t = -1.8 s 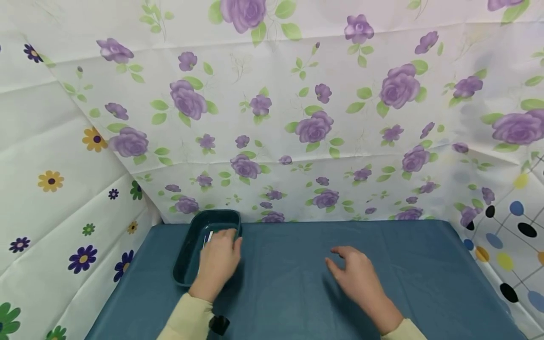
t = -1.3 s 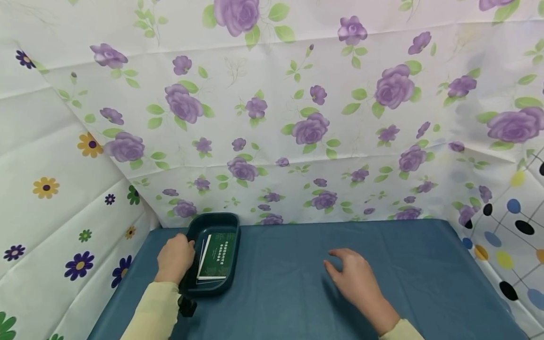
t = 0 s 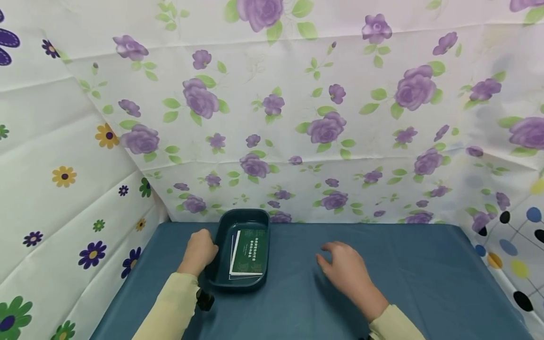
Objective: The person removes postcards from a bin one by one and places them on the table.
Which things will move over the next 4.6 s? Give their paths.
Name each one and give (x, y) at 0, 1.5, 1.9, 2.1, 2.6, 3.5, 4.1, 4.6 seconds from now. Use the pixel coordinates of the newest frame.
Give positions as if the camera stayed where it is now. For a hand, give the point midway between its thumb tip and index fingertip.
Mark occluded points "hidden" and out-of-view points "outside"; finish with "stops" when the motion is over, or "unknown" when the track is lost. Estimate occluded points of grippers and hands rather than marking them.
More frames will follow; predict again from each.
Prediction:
green postcard with small white text: (250, 251) (251, 253) (250, 254) (250, 253) (249, 253) (249, 252) (251, 243) (257, 228)
right hand: (313, 252) (247, 244) (248, 250) (248, 249) (247, 239) (249, 229) (251, 221) (260, 220)

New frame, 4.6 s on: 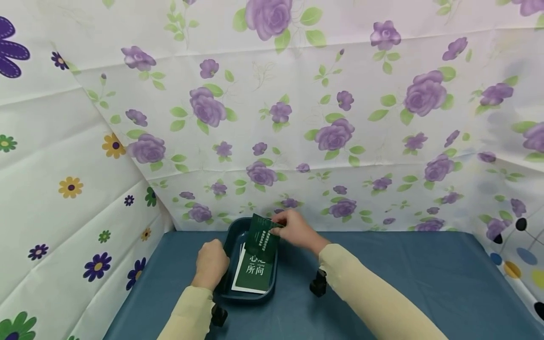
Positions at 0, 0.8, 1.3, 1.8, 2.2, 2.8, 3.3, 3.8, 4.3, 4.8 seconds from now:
green postcard with small white text: (264, 237) (289, 221) (314, 233) (318, 247) (312, 253) (305, 256) (303, 257) (303, 258) (302, 259) (299, 257)
right hand: (267, 229) (292, 203) (314, 209) (315, 223) (309, 228) (303, 237) (307, 239) (302, 243) stops

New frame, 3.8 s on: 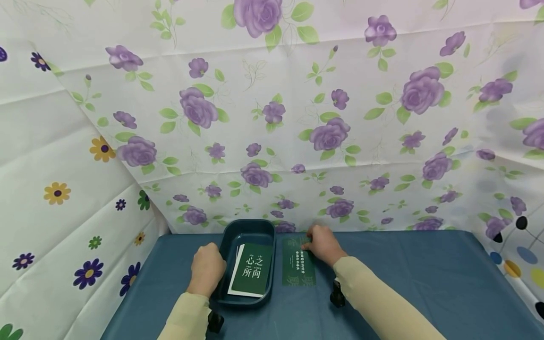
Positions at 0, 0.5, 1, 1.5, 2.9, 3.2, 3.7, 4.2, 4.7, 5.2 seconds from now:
green postcard with four large white characters: (252, 268) (252, 268) (252, 268) (252, 268) (251, 268) (252, 265) (253, 265) (254, 255) (257, 237) (266, 225)
right hand: (299, 244) (300, 243) (298, 240) (272, 234) (252, 259) (252, 256) (252, 250) (250, 235) (256, 220) (266, 214)

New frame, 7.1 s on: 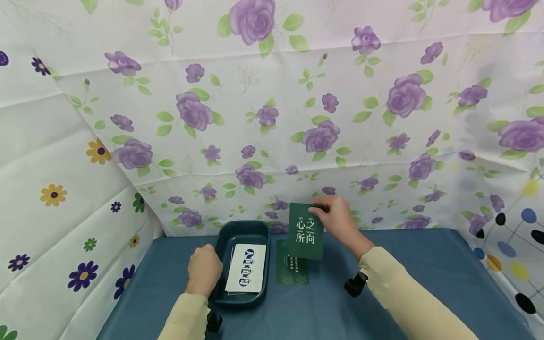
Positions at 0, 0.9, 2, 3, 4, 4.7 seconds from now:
green postcard with four large white characters: (306, 231) (310, 257) (307, 257) stops
right hand: (306, 206) (305, 233) (308, 235) (304, 238) stops

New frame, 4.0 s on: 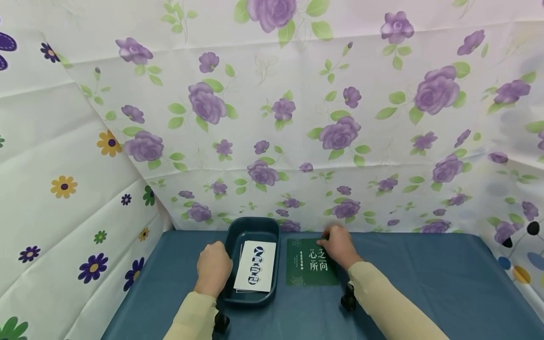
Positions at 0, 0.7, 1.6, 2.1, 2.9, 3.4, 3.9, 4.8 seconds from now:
right hand: (315, 237) (314, 239) (294, 229) (272, 232) (252, 244) (256, 254) (257, 256) (256, 249)

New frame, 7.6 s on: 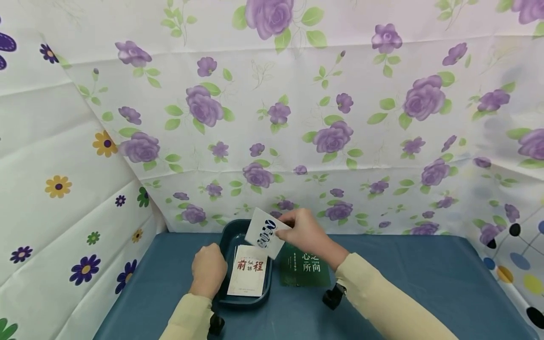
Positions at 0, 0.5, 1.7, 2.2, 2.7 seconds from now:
white postcard with blue lettering: (267, 233) (286, 223) (317, 235) (326, 252) (326, 257)
right hand: (272, 231) (289, 211) (320, 219) (329, 239) (328, 243)

